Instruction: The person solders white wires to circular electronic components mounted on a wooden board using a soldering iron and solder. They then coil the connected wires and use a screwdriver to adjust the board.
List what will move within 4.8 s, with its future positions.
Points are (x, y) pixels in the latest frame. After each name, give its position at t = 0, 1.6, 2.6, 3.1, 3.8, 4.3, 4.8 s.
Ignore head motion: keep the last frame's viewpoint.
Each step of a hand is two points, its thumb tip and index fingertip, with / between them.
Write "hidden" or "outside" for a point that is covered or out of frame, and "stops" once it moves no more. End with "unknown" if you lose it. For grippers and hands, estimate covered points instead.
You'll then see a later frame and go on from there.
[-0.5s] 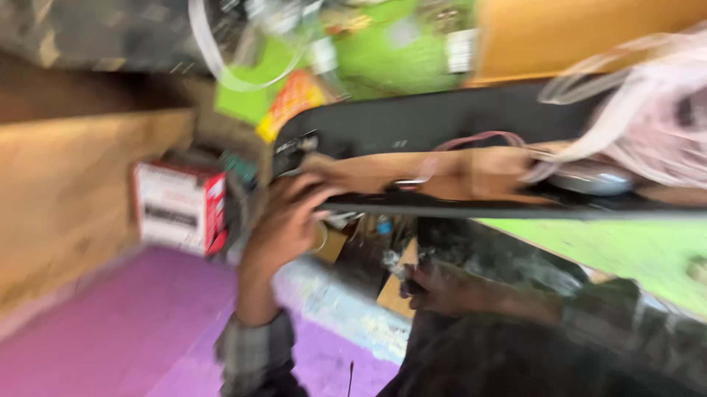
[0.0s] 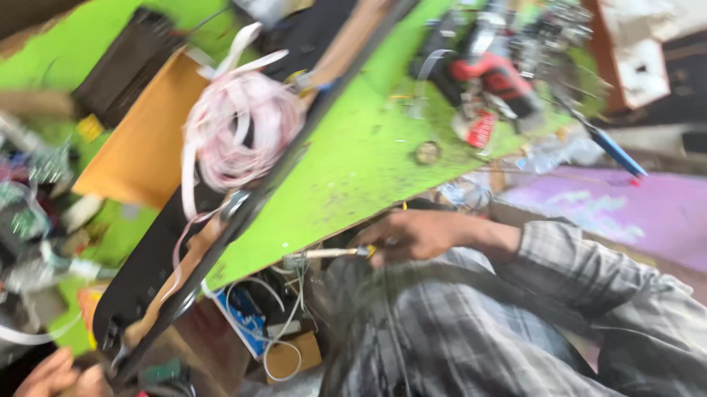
yellow solder spool: (298, 81) (298, 81) (349, 129) (374, 153) (387, 167) (393, 174) (412, 174)
yellow-handled soldering iron: (359, 250) hidden (620, 110) stops
left hand: (103, 342)/(82, 325) (372, 236)/(367, 234) (302, 260)/(302, 253) (299, 237)/(298, 231) (282, 228)/(289, 225) (260, 245)/(258, 235) (326, 239)/(323, 232)

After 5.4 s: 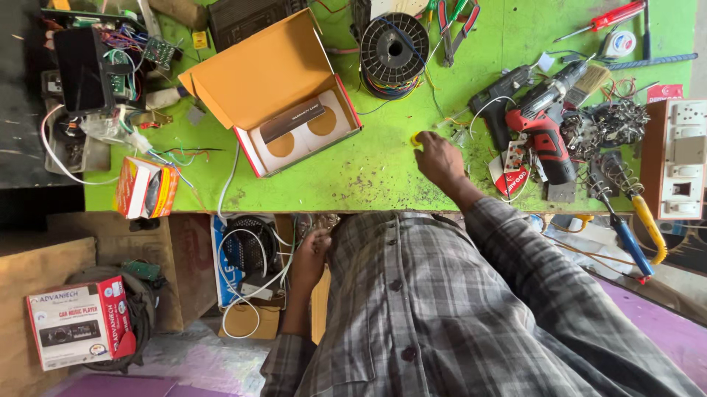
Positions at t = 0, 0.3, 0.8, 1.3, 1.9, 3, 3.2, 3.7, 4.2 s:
yellow solder spool: (418, 140) (423, 137) (419, 134) (419, 134) (419, 134) (419, 134) (419, 134) (413, 136) (404, 131)
red-handled wire cutters: (457, 33) (457, 33) (457, 33) (457, 33) (453, 58) (605, 137) (602, 235) (435, 332) (479, 339)
green-handled screwdriver: (451, 20) (451, 20) (451, 20) (451, 20) (468, 38) (440, 56) stops
left hand: (329, 239)/(325, 232) (325, 241)/(323, 234) (335, 206)/(331, 200) (325, 215)/(322, 209) (320, 210)/(316, 201) (310, 204)/(307, 195) (334, 196)/(334, 185) (404, 154)/(412, 145) (392, 136)/(393, 125)
right hand: (414, 149)/(416, 137) (419, 143)/(425, 139) (444, 122)/(453, 116) (451, 28)/outside (453, 63)/(474, 36) (646, 124)/(634, 127) (629, 213)/(620, 221) (428, 327)/(427, 331) (466, 320)/(456, 333)

